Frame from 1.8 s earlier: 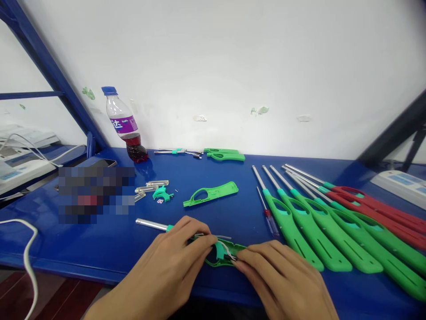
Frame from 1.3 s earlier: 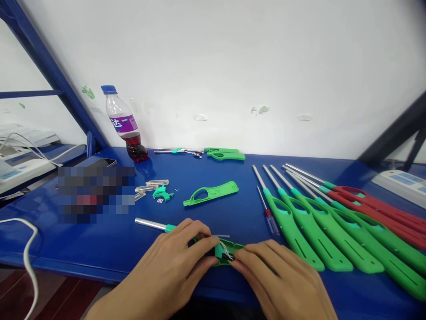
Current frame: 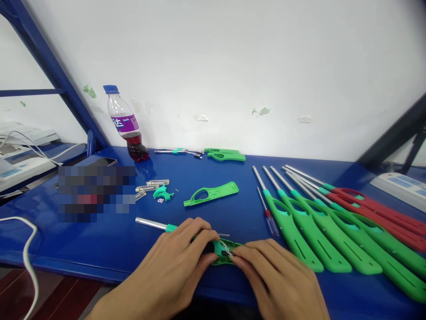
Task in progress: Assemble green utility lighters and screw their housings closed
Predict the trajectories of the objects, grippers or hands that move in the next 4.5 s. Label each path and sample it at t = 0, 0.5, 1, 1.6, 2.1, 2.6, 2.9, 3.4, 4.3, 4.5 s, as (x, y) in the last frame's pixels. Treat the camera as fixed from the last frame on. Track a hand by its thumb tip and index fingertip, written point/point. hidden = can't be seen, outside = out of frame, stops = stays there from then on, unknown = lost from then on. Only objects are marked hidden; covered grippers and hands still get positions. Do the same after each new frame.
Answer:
left hand: (209, 250)/(221, 244) (207, 250)/(220, 243) (209, 251)/(220, 247) (218, 252)/(226, 246) (217, 250)/(224, 244) (220, 251)/(224, 244) (222, 254)/(228, 240) (223, 251)/(230, 242) (212, 253)/(228, 253) (210, 251)/(229, 255)
right hand: (241, 256)/(233, 256) (242, 254)/(232, 253) (243, 251)/(237, 253) (240, 251)/(238, 255) (237, 252)/(237, 261) (236, 255)/(239, 263) (238, 251)/(237, 254) (239, 252)/(237, 266) (245, 261)/(237, 264) (238, 264)/(237, 262)

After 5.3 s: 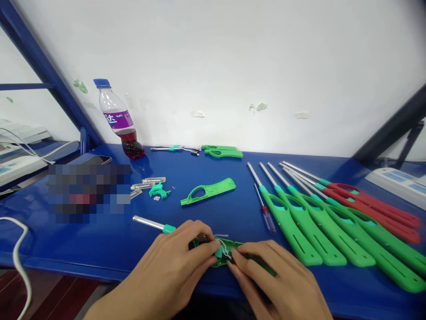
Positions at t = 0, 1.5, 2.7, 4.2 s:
left hand: (210, 252)/(223, 249) (210, 244)/(221, 254) (180, 241)/(187, 251) (179, 241)/(209, 241)
right hand: (240, 265)/(232, 260) (236, 262)/(233, 249) (238, 265)/(231, 245) (236, 264)/(218, 248)

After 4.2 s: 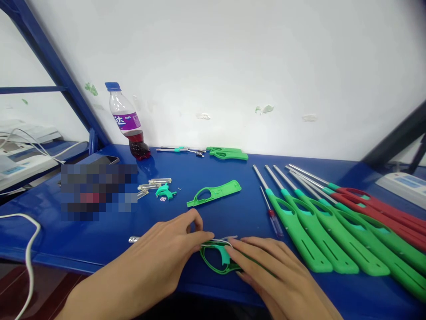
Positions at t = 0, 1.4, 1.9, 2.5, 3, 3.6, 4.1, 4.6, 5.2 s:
left hand: (185, 242)/(215, 243) (193, 245)/(218, 253) (188, 246)/(223, 252) (188, 246)/(220, 255) (187, 246)/(220, 255) (190, 246)/(221, 256) (190, 246)/(221, 254) (189, 245)/(217, 254) (192, 233)/(204, 241)
right hand: (244, 268)/(225, 250) (249, 266)/(231, 241) (248, 269)/(231, 243) (247, 267)/(229, 251) (248, 266)/(231, 250) (248, 267)/(231, 250) (249, 263)/(226, 242) (255, 283)/(229, 252) (244, 282)/(233, 253)

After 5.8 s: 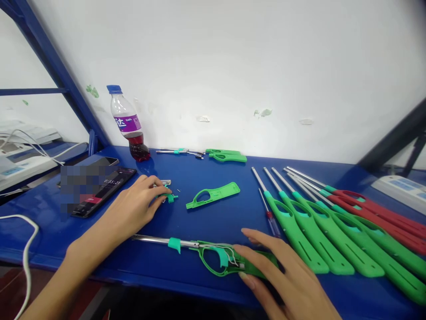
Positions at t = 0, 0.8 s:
left hand: (166, 196)/(170, 195) (148, 188)/(150, 189)

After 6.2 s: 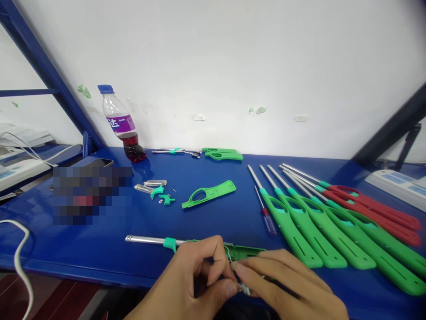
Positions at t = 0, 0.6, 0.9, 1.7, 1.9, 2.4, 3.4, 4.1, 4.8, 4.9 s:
clear lighter fuel cartridge: hidden (273, 256) (258, 254) (253, 253) (253, 252) (251, 252) (250, 252) (250, 252) (245, 256) (245, 256)
left hand: (247, 283)/(207, 285) (215, 241)/(230, 228) (223, 242)/(236, 245) (222, 243)/(236, 247) (222, 246)/(237, 251) (224, 246)/(236, 250) (224, 248)/(235, 253) stops

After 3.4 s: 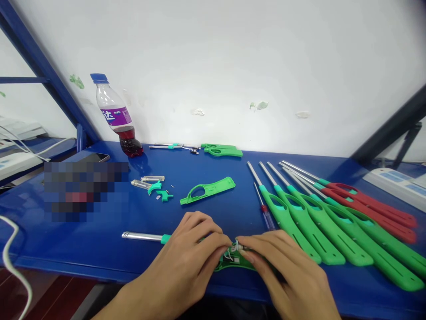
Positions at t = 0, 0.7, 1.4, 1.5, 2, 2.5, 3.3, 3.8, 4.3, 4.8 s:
clear lighter fuel cartridge: (250, 249) (250, 250) (244, 253) (244, 253) (250, 250) (242, 250) stops
right hand: (246, 250)/(238, 242) (246, 252)/(239, 244) (250, 257)/(239, 247) (251, 257)/(239, 247) (254, 253)/(242, 245) (256, 257)/(239, 249) (256, 259)/(240, 251) stops

